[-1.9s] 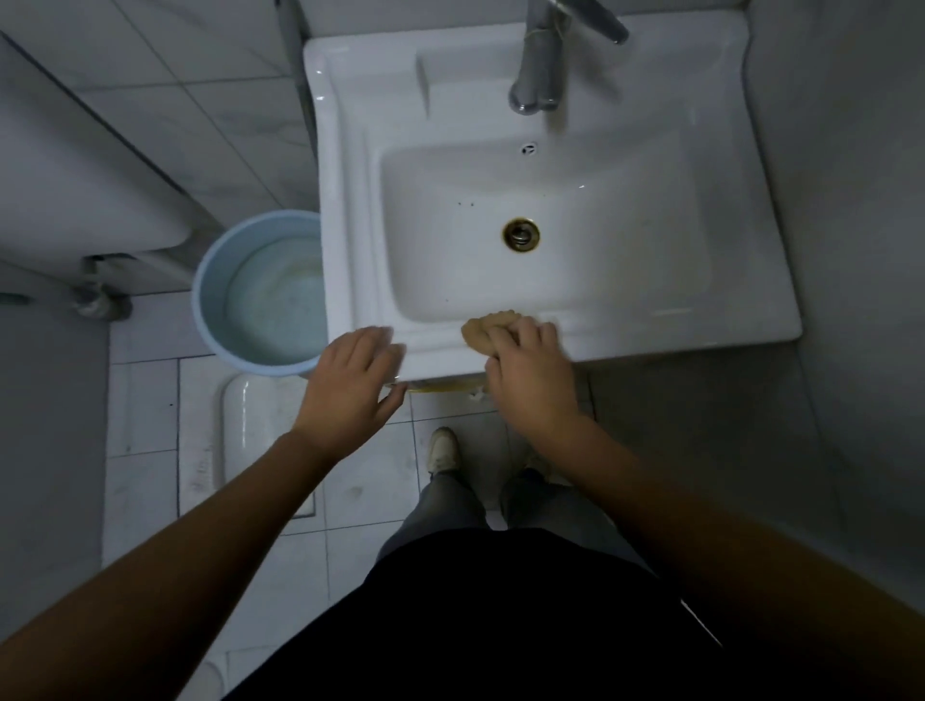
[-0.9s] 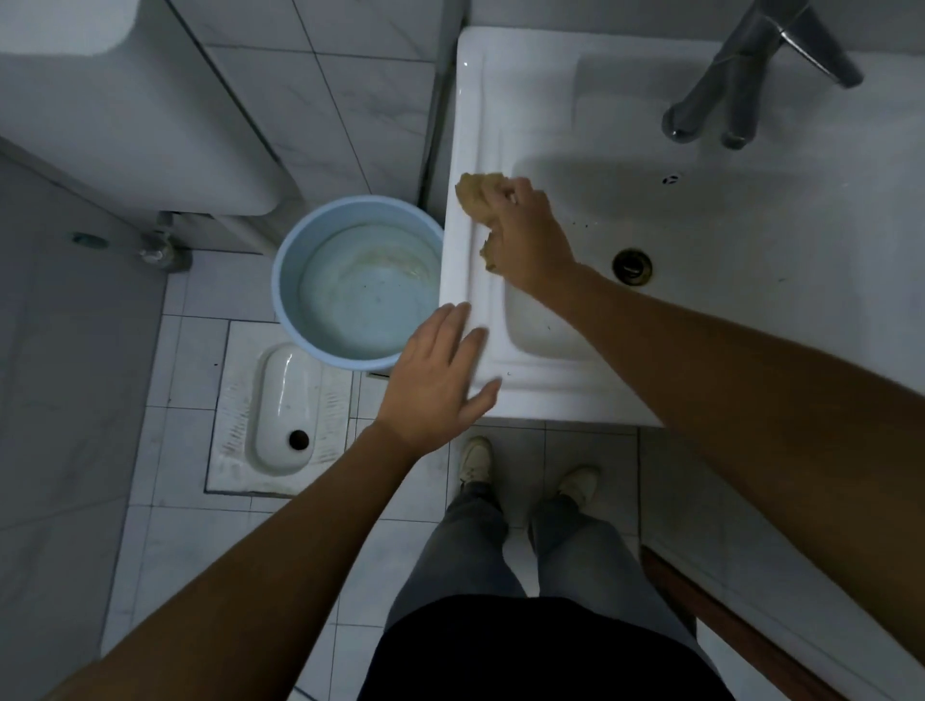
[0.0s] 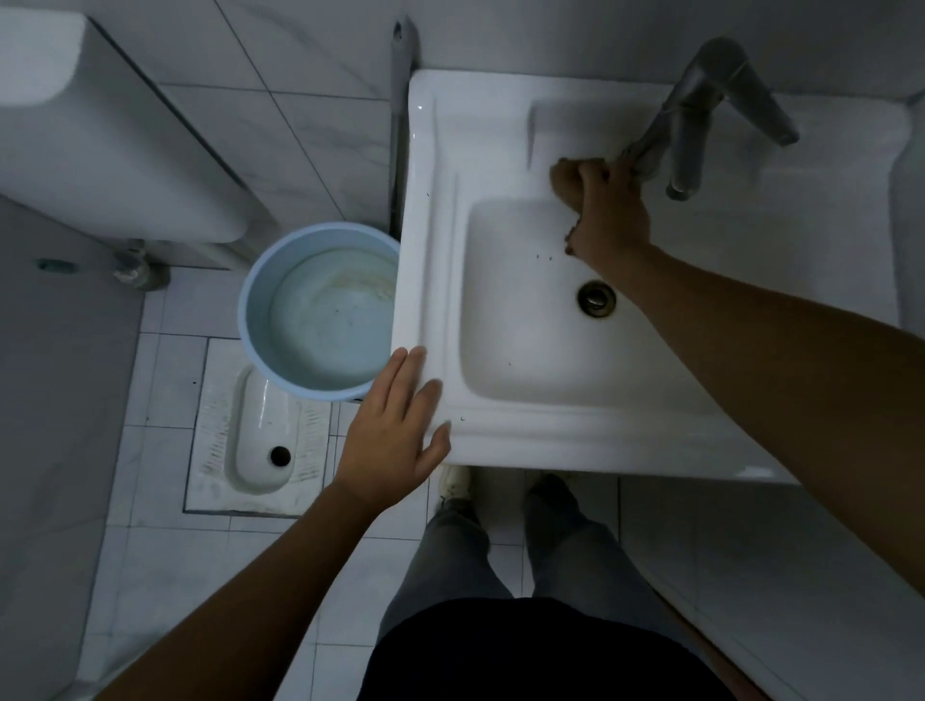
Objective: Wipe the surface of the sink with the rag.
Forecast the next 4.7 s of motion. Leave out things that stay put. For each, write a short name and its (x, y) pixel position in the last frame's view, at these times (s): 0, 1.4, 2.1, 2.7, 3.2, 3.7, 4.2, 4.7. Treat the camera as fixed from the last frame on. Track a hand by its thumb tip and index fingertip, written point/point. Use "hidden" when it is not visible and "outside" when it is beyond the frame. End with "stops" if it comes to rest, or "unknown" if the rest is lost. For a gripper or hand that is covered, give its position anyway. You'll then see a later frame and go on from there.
brown rag: (571, 184) (551, 307) (436, 208) (568, 331) (467, 174) (453, 257) (597, 339) (660, 371)
left hand: (444, 420)/(429, 384) (450, 405)/(421, 365) (447, 366)/(438, 341) (447, 369)/(439, 346) (446, 366)/(438, 341) (447, 366)/(440, 342) (447, 371)/(440, 342) (509, 409)/(480, 384)
right hand: (567, 248)/(583, 179) (562, 346)/(542, 295) (458, 254)/(437, 191) (565, 328)/(559, 323) (488, 210)/(475, 164) (497, 291)/(453, 250) (601, 339)/(581, 333) (656, 387)/(659, 379)

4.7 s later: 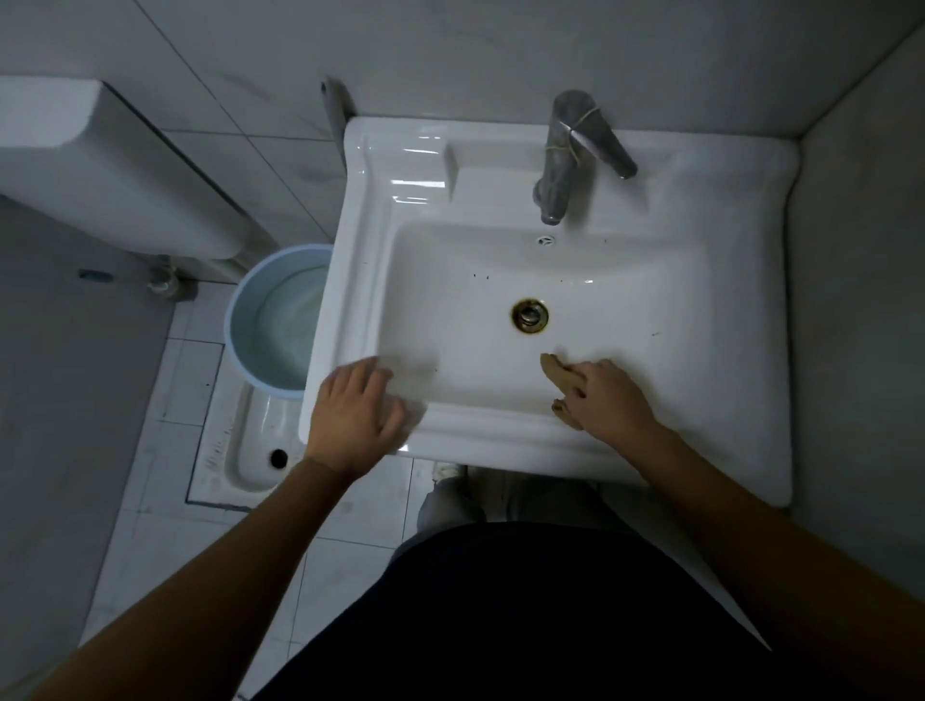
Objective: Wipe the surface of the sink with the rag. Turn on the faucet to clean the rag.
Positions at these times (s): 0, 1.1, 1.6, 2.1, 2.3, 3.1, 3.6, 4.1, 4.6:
brown rag: (562, 380) (604, 289) (593, 286) (593, 293) (592, 294) (536, 274) (538, 266) (537, 270) (550, 274)
left hand: (401, 403)/(386, 381) (610, 181)/(600, 134) (616, 164)/(597, 136) (614, 155)/(596, 129) (604, 162)/(595, 120) (524, 247)/(525, 262) (507, 250)/(505, 253) (518, 249)/(495, 255) (519, 263)/(517, 262)
right hand: (554, 394)/(565, 388) (608, 292)/(609, 281) (598, 290)/(600, 277) (597, 295)/(598, 283) (597, 299)/(595, 287) (549, 266)/(533, 272) (582, 267)/(574, 263) (559, 261)/(553, 261) (574, 255)/(568, 254)

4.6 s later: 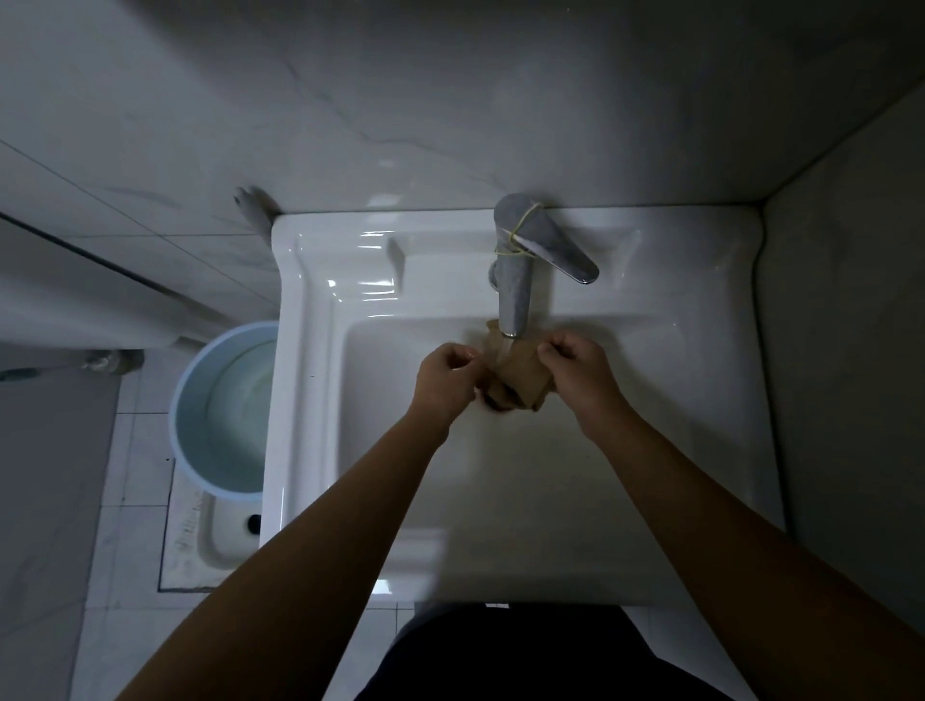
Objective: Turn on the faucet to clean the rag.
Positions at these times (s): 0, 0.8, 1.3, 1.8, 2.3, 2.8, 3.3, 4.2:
brown rag: (517, 373) (513, 396) (494, 374) (499, 363) (504, 376) stops
left hand: (483, 362)/(481, 362) (497, 358)/(497, 377) (483, 341)/(479, 347) (475, 336)/(477, 338) (458, 344)/(486, 379) (481, 344)/(489, 350) (502, 342)/(499, 344) (472, 345)/(480, 360)
right hand: (541, 349)/(535, 352) (511, 343)/(514, 349) (511, 340)/(512, 355) (530, 342)/(523, 340) (516, 341)/(495, 337) (547, 341)/(536, 339) (523, 334)/(504, 336) (532, 354)/(501, 348)

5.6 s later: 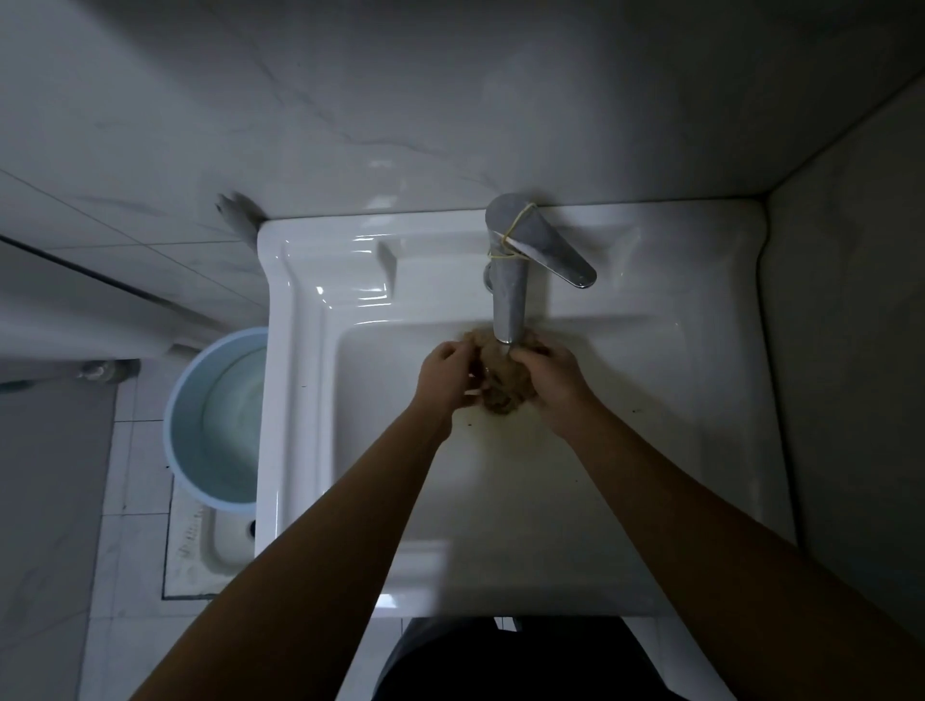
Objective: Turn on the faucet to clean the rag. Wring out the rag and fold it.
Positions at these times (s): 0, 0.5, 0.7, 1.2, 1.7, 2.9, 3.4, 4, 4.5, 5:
brown rag: (500, 371) (499, 370) (497, 373) (504, 391) (506, 385) (470, 367) (400, 435) (409, 464) (473, 476) (457, 435)
left hand: (474, 346)/(485, 356) (481, 375)/(492, 338) (475, 348)/(481, 331) (481, 343)/(505, 367) (478, 334)/(508, 364) (470, 350)/(473, 353) (398, 420)/(401, 412) (412, 471)/(409, 452) (459, 447)/(462, 452) (424, 377)/(441, 422)
right hand: (503, 350)/(499, 343) (513, 344)/(504, 359) (524, 374)/(507, 359) (508, 338)/(498, 365) (507, 333)/(496, 348) (561, 316)/(560, 301) (583, 264)/(568, 290) (560, 383)/(547, 410) (477, 413)/(457, 443) (466, 383)/(456, 430)

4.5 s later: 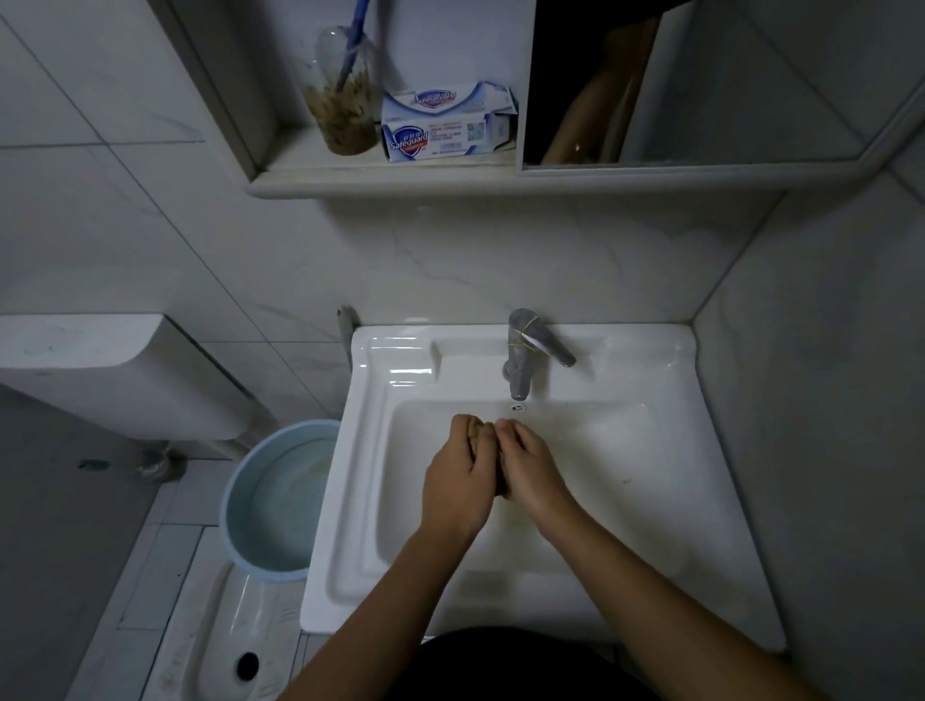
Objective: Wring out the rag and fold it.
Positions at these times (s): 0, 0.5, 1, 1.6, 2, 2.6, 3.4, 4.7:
brown rag: (494, 460) (483, 443) (480, 439) (503, 438) (501, 435) (496, 473) (505, 466) (534, 493)
left hand: (487, 426)/(488, 441) (464, 401)/(472, 438) (487, 434)/(481, 409) (486, 406)/(492, 434) (495, 411)/(494, 409) (488, 407)/(474, 439) (496, 424)/(502, 469) (512, 492)/(527, 491)
right hand: (498, 422)/(484, 442) (490, 406)/(483, 438) (479, 425)/(484, 435) (518, 401)/(513, 438) (506, 417)/(497, 446) (495, 470)/(495, 472) (520, 429)/(530, 469) (551, 500)/(556, 491)

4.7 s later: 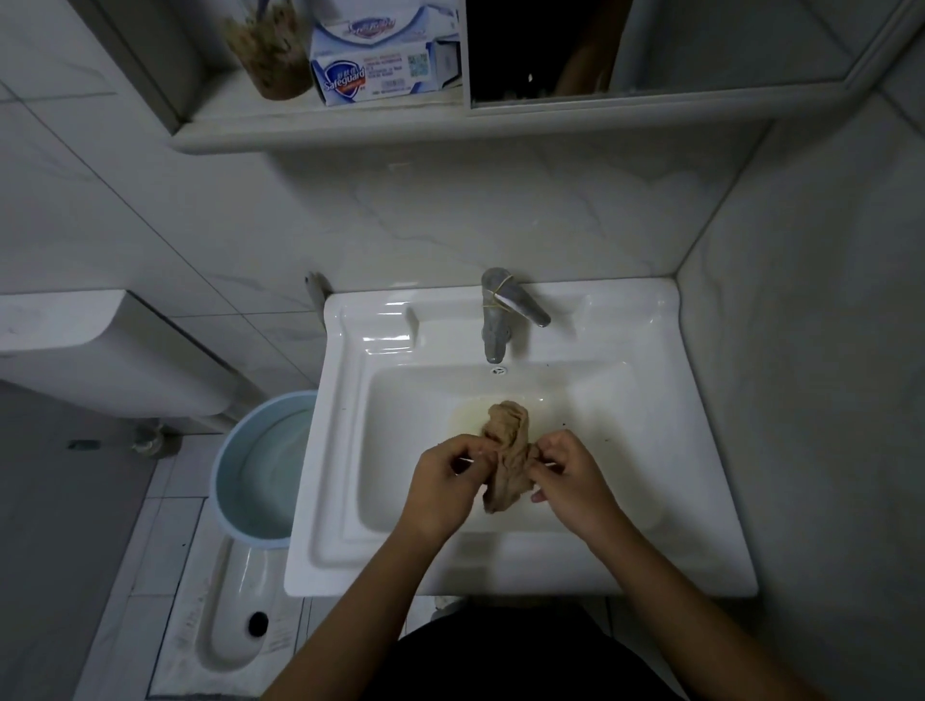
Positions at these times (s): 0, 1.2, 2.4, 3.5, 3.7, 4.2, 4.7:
brown rag: (507, 455) (461, 428) (478, 381) (500, 514) (504, 511) (502, 514) (497, 490)
left hand: (485, 456)/(500, 454) (416, 360)/(420, 365) (373, 372)/(370, 378) (414, 462)/(410, 483) (432, 456)/(422, 471) (446, 511)/(443, 477) (428, 467)/(419, 494)
right hand: (526, 462)/(531, 453) (482, 422)/(511, 418) (582, 365)/(570, 362) (567, 473)/(570, 500) (558, 469)/(574, 503) (558, 515)/(560, 488) (561, 482)/(561, 495)

